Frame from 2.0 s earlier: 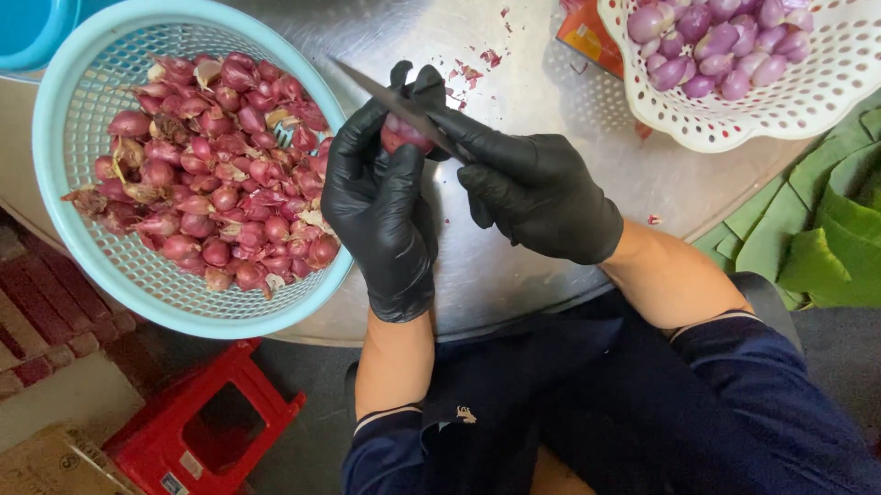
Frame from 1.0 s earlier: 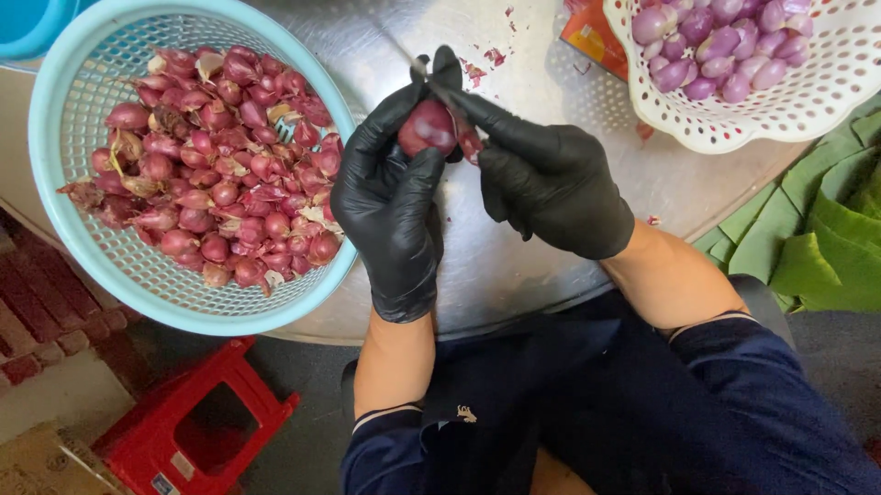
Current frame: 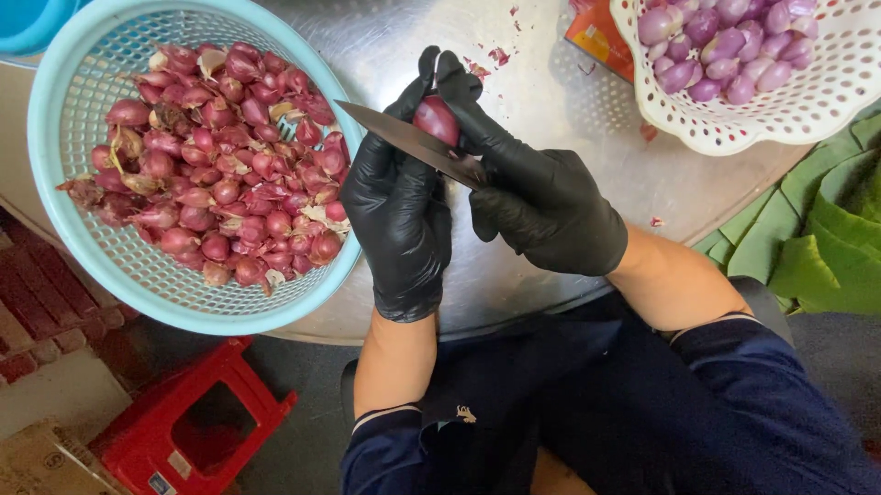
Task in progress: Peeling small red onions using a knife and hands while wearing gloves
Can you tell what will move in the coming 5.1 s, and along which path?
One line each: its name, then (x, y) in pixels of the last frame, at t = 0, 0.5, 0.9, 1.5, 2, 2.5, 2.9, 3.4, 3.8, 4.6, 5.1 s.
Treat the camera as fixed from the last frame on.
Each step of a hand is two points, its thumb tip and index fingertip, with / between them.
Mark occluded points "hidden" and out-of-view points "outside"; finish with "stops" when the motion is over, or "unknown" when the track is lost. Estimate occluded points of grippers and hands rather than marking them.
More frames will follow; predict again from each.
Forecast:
small kitchen knife: (420, 144) (421, 123) (437, 106) (480, 66) (491, 59) (470, 63) (498, 54) (549, 49) (422, 123) (486, 61) (469, 96)
left hand: (439, 132)/(418, 83) (429, 151)/(414, 101) (426, 148)/(417, 88) (435, 159)/(427, 95) (426, 135)/(430, 91) (422, 149)/(418, 82) (427, 145)/(437, 90) (422, 135)/(438, 81) (460, 156)/(408, 68) (440, 150)/(415, 83) (463, 144)/(419, 106)
right hand: (477, 195)/(461, 121) (486, 182)/(462, 119) (498, 172)/(470, 122) (513, 132)/(488, 57) (517, 121)/(496, 53) (503, 135)/(483, 61) (517, 113)/(501, 45) (552, 97)/(544, 22) (489, 178)/(460, 112) (530, 134)/(499, 72) (509, 165)/(475, 140)

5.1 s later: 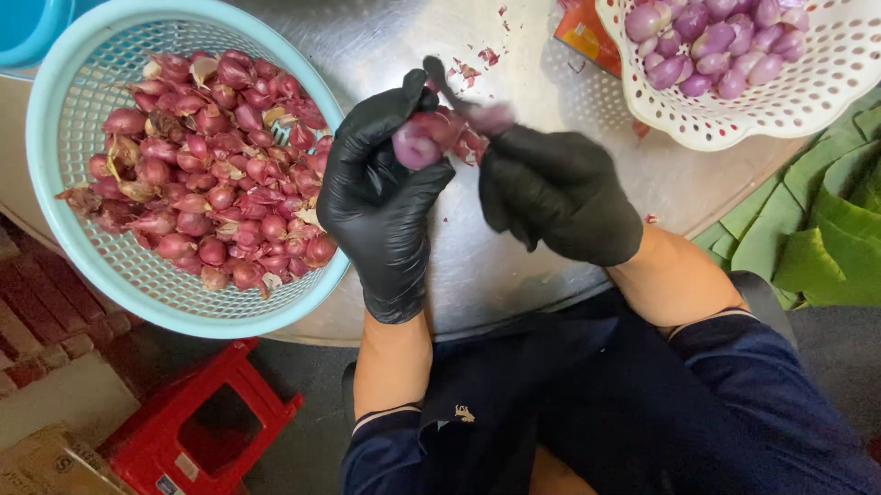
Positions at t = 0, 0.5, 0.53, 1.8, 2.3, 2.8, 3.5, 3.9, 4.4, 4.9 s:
small kitchen knife: (454, 99) (480, 65) (484, 64) (512, 84) (531, 85) (487, 80) (452, 101) (422, 90) (473, 78) (484, 66)
larger red shallot: (423, 140) (468, 132) (474, 133) (482, 137) (458, 131) (425, 127) (437, 116) (434, 124) (429, 124) (421, 118)
left hand: (450, 146)/(403, 110) (458, 149)/(449, 105) (460, 150)/(452, 107) (472, 156)/(473, 113) (441, 145)/(443, 97) (428, 135)/(397, 107) (422, 142)/(399, 100) (450, 135)/(413, 97) (428, 135)/(419, 86) (417, 137)/(392, 80)
right hand: (495, 166)/(462, 142) (478, 144)/(481, 75) (478, 143)/(481, 92) (498, 128)/(505, 87) (496, 139)/(498, 155) (483, 123)/(460, 109) (483, 161)/(451, 89) (473, 157)/(459, 102) (497, 135)/(476, 88) (511, 123)/(494, 154)

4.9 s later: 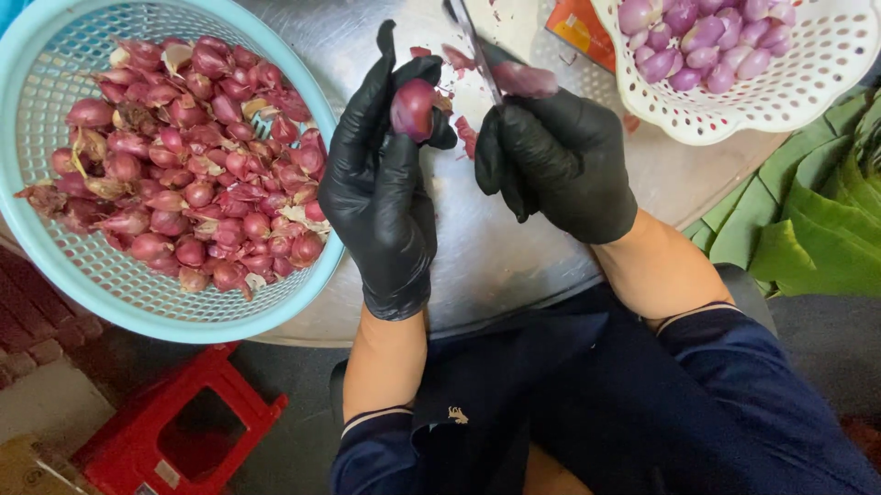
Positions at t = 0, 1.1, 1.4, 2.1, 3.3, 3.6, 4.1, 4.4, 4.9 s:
small kitchen knife: (479, 55) (409, 102) (402, 106) (405, 104) (470, 49) (472, 45) (468, 50) (526, 34) (392, 121)
left hand: (410, 130)/(383, 69) (437, 136)/(395, 88) (436, 131)/(403, 95) (436, 130)/(406, 87) (408, 122)/(415, 71) (394, 122)/(406, 62) (422, 132)/(422, 73) (401, 138)/(405, 56) (409, 126)/(396, 84)
right hand: (508, 115)/(488, 148) (478, 165)/(445, 101) (470, 173)/(442, 107) (473, 171)/(446, 97) (495, 114)/(481, 49) (496, 110)/(483, 47) (491, 112)/(482, 51) (528, 70)/outside (467, 177)/(432, 99)

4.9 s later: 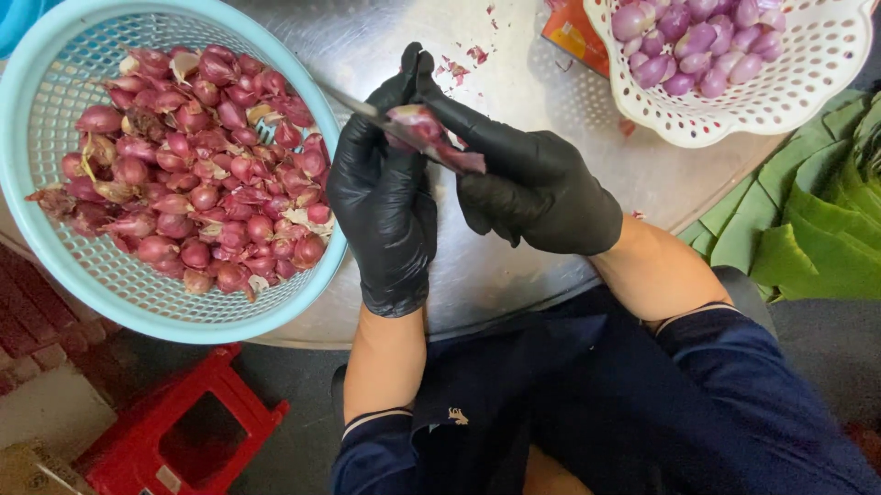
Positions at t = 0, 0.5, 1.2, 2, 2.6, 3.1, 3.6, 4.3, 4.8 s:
small kitchen knife: (392, 127) (477, 51) (482, 40) (402, 120) (393, 155) (398, 128) (441, 81) (429, 112) (411, 108)
larger red shallot: (410, 128) (415, 125) (419, 138) (409, 128) (402, 132) (425, 140) (419, 127) (411, 124) (425, 131)
left hand: (409, 132)/(396, 91) (414, 142)/(389, 95) (408, 142)/(410, 89) (416, 140)/(382, 110) (408, 148)/(376, 121) (425, 145)/(412, 119) (438, 137)/(394, 97) (423, 139)/(396, 64) (416, 138)/(406, 86)
right hand: (465, 180)/(430, 105) (503, 118)/(480, 64) (500, 95)/(491, 42) (466, 178)/(447, 112) (452, 204)/(433, 129) (455, 186)/(436, 115) (487, 148)/(467, 153) (493, 176)/(469, 104) (463, 162)/(448, 113)

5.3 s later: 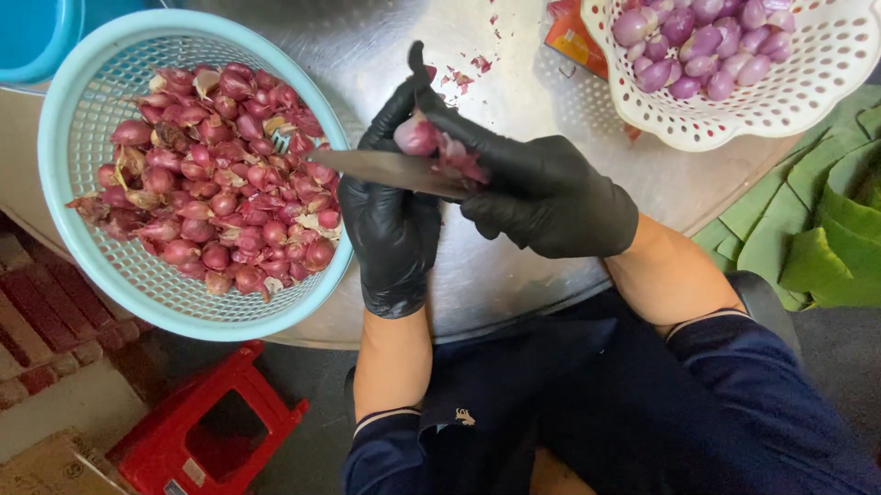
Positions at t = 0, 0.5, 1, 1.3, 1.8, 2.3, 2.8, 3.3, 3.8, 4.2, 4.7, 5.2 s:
small kitchen knife: (399, 172) (431, 89) (420, 32) outside (496, 49) (542, 48) (554, 59) (540, 77) (512, 77) (422, 125) (424, 112) (425, 114)
larger red shallot: (417, 136) (424, 140) (454, 131) (669, 8) hidden hidden hidden hidden hidden hidden hidden hidden
smaller red shallot: hidden hidden hidden (401, 189) (401, 189) (401, 189) (414, 181) (430, 170) (453, 155) (432, 164) (426, 162) (434, 168)
left hand: (400, 150)/(403, 92) (420, 138)/(446, 104) (462, 130)/(456, 94) (665, 26)/(644, 6) (478, 112)/(467, 59) (326, 28)/(347, 66) (435, 157)/(444, 128) (385, 190)/(381, 156) (439, 158)/(443, 102) (437, 167)/(425, 132) (428, 168)/(407, 134) (436, 167)/(418, 152)
right hand: (463, 206)/(439, 115) (486, 148)/(457, 102) (457, 78)/(426, 78) (507, 67)/(511, 107) (526, 57)/(507, 134) (571, 44)/(456, 55) (590, 52)/(573, 116) (567, 97)/(518, 90) (557, 143)/(473, 65) (487, 192)/(444, 112) (484, 187)/(449, 132) (485, 190)/(452, 135)

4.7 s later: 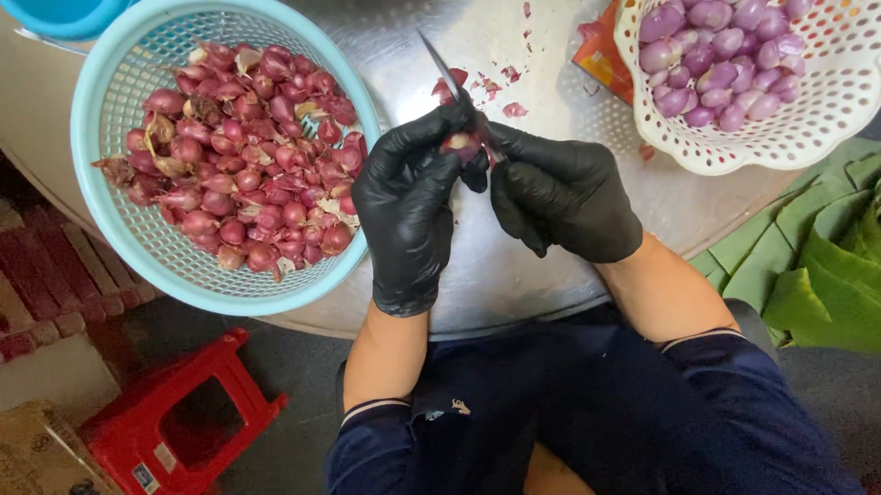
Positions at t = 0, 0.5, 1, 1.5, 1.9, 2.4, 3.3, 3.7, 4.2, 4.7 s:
small kitchen knife: (463, 99) (464, 100) (513, 76) (446, 126) (445, 128) (468, 105) (537, 78) (504, 79) (508, 83) (440, 158)
smaller red shallot: (460, 146) (467, 152) (434, 138) (444, 146) (448, 153) (450, 142) (443, 140) (458, 147) (442, 137) (450, 145)
left hand: (457, 155)/(441, 120) (466, 154)/(450, 137) (431, 140)/(429, 93) (451, 150)/(434, 135) (458, 155)/(444, 147) (441, 147)/(442, 115) (436, 141)/(447, 92) (477, 160)/(465, 108) (429, 157)/(440, 100) (467, 155)/(427, 86)
right hand: (512, 177)/(483, 122) (512, 180)/(487, 124) (528, 151)/(497, 96) (493, 188)/(464, 124) (488, 190)/(475, 130) (509, 179)/(467, 149) (547, 146)/(516, 116) (525, 156)/(485, 124) (539, 165)/(523, 90) (500, 208)/(473, 134)

